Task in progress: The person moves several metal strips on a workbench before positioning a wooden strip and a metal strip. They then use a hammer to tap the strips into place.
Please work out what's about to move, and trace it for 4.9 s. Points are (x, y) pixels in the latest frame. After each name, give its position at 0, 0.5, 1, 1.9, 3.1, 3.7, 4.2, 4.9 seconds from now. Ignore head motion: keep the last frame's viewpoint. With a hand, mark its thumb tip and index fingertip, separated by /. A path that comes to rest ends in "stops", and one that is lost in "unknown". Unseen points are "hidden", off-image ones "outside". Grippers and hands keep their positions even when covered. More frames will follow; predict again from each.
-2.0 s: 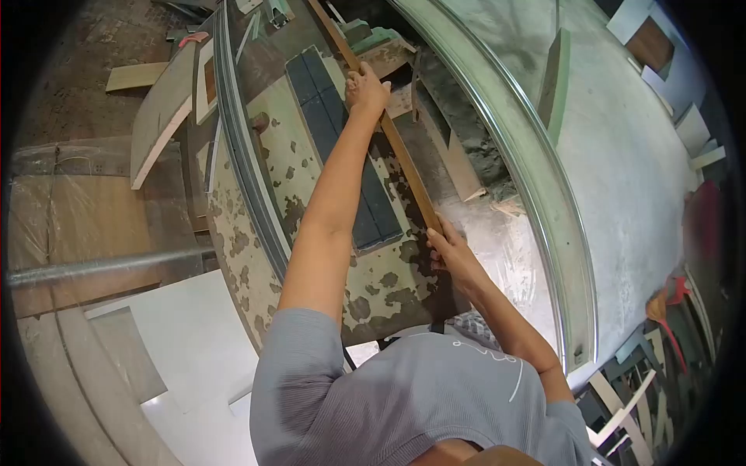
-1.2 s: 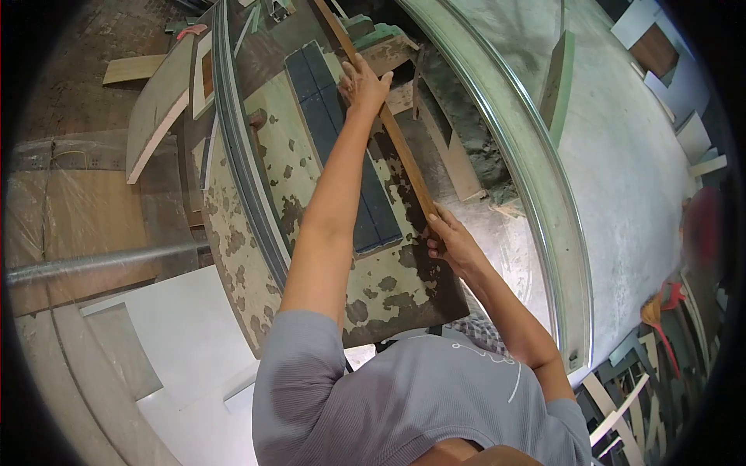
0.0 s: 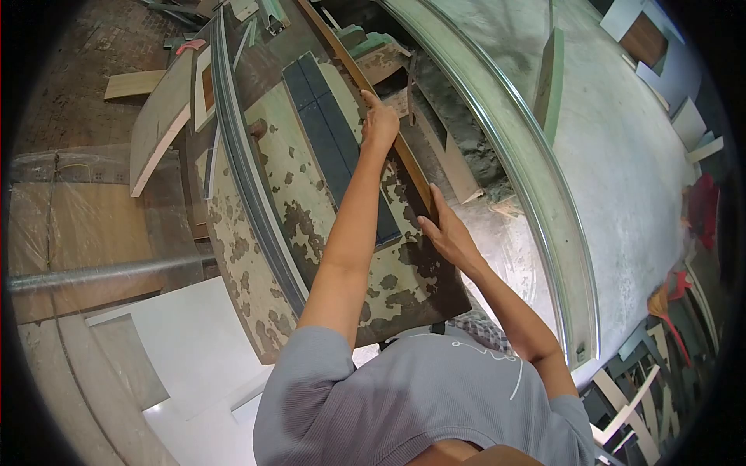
long brown wooden strip: (359, 82) (354, 71) (348, 64) (346, 54) (334, 39) (336, 39) (334, 31) (311, 16)
left hand: (389, 110)/(360, 92) (380, 92)/(350, 77) (387, 89)/(348, 74) (393, 105)/(367, 82) (364, 62)/(344, 47) (354, 48)/(338, 42) (350, 39)/(337, 36) (316, 17)/(333, 30)
right hand: (423, 218)/(436, 183) (410, 195)/(425, 165) (400, 170)/(410, 151) (396, 148)/(408, 133) (373, 96)/(375, 86) (364, 81)/(367, 67) (359, 66)/(359, 57) (339, 56)/(337, 52)

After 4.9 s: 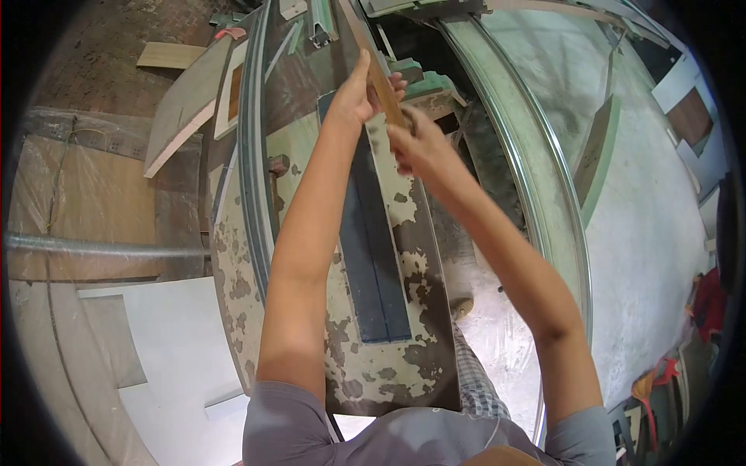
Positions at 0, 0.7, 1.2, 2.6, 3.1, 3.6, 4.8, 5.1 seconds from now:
long brown wooden strip: (364, 41) (282, 432) outside (289, 398) stops
long dark gray strip: hidden hidden hidden (279, 370) (284, 376) outside outside outside
left hand: (370, 50)/(388, 70) outside outside (309, 424)/(302, 416) (312, 421)/(308, 415) outside (456, 465)/(467, 456) outside
right hand: (391, 129)/(389, 114) (359, 416)/(351, 379) outside/(314, 459) (360, 445)/(361, 430) outside/(386, 455) outside/(439, 461) outside outside

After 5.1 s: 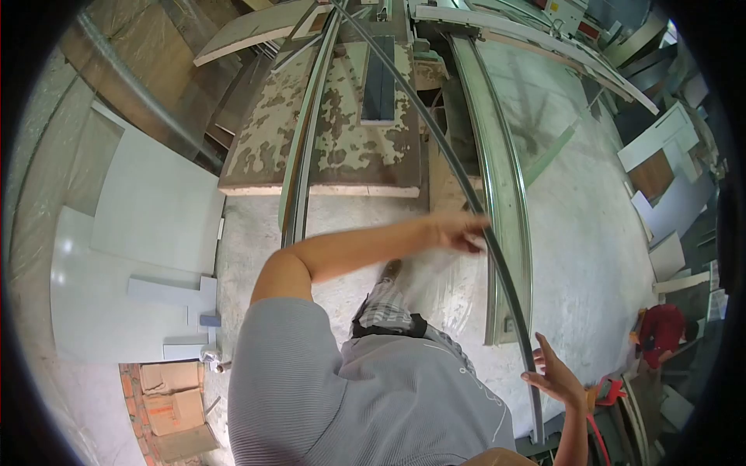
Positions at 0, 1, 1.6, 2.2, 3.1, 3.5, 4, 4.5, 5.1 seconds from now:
long dark gray strip: (449, 157) (399, 99) (425, 109) (441, 150) (428, 171) (424, 166) (420, 139) (422, 134) (422, 127)
left hand: (493, 218)/(494, 228) (397, 88)/(403, 99) (426, 101)/(431, 107) (449, 159)/(448, 165) (436, 193)/(432, 198) (429, 174)/(423, 179) (425, 138)/(419, 145) (428, 132)/(421, 137) (428, 123)/(421, 128)
right hand: (521, 378)/(541, 335) (471, 319)/(479, 312) (458, 354)/(470, 345) (432, 397)/(438, 400) (404, 435)/(410, 433) (377, 426)/(384, 423) (378, 386)/(388, 388) (394, 361)/(390, 365) (400, 340)/(391, 349)

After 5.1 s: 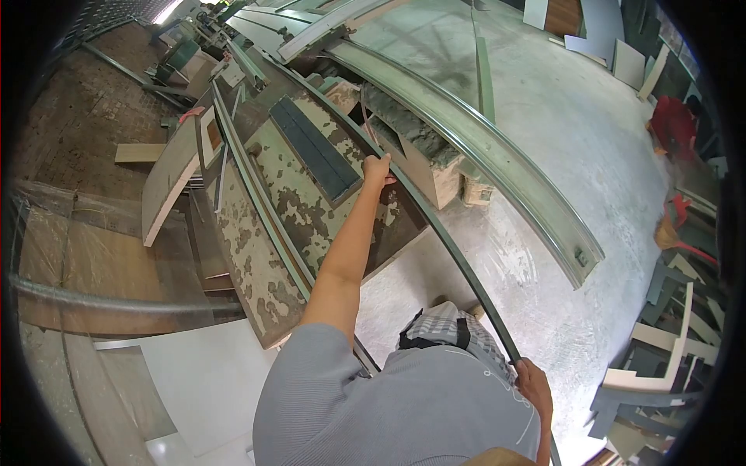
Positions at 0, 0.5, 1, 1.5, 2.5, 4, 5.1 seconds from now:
long dark gray strip: (394, 170) (386, 163) (379, 161) (377, 156) (378, 158) (381, 135) (349, 111)
left hand: (388, 154)/(386, 163) (386, 151)/(380, 159) (450, 227)/(422, 216) (434, 214)/(407, 198) (395, 170)/(372, 159) (419, 175)/(399, 167) (358, 119)/(343, 116)
right hand: (521, 362)/(517, 370) (519, 355)/(516, 360) (515, 351)/(513, 353) (504, 333)/(500, 344) (533, 367)/(536, 348) (489, 265)/(483, 245) (407, 167)/(403, 160)

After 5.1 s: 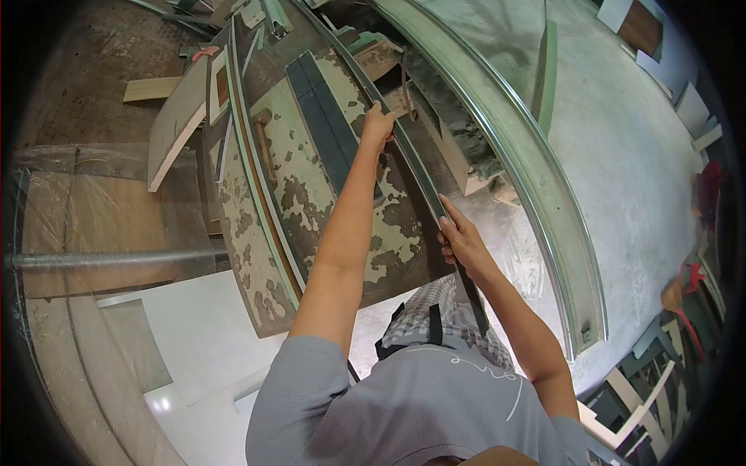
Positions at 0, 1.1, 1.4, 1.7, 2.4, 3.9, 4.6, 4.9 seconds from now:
long dark gray strip: (382, 107) (349, 74) (344, 70) (337, 61) (345, 66) (330, 35) (324, 25) (322, 25)
left hand: (394, 112)/(375, 100) (356, 74)/(342, 65) (350, 67)/(336, 58) (344, 61)/(331, 54) (347, 68)/(358, 72) (345, 42)/(331, 41) (339, 35)/(329, 37) (337, 36)/(328, 37)
right hand: (443, 220)/(441, 199) (384, 143)/(388, 132) (374, 132)/(376, 122) (367, 118)/(371, 109) (380, 100)/(377, 99) (362, 85)/(361, 67) (351, 69)/(349, 55) (351, 69)/(349, 56)

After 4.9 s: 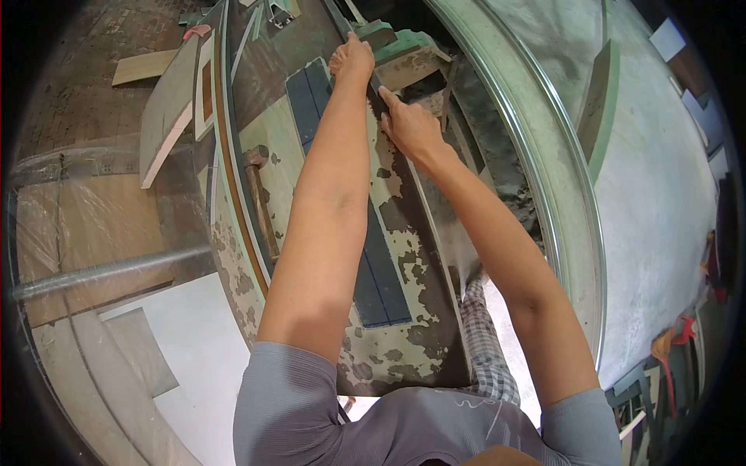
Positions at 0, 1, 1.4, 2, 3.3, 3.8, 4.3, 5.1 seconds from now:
long dark gray strip: (343, 26) (332, 13) (331, 13) (330, 10) (240, 124) (314, 326) (349, 390) (299, 406)
left hand: (365, 42)/(351, 40) (349, 25)/(335, 19) (345, 18)/(334, 9) (341, 19)/(334, 16) (272, 166)/(307, 170) outside outside outside
right hand: (387, 118)/(385, 91) (364, 83)/(363, 71) (352, 62)/(350, 52) (342, 45)/(343, 37) (294, 306)/(297, 253) (372, 341)/(374, 301) (340, 384)/(346, 360) (293, 451)/(293, 432)

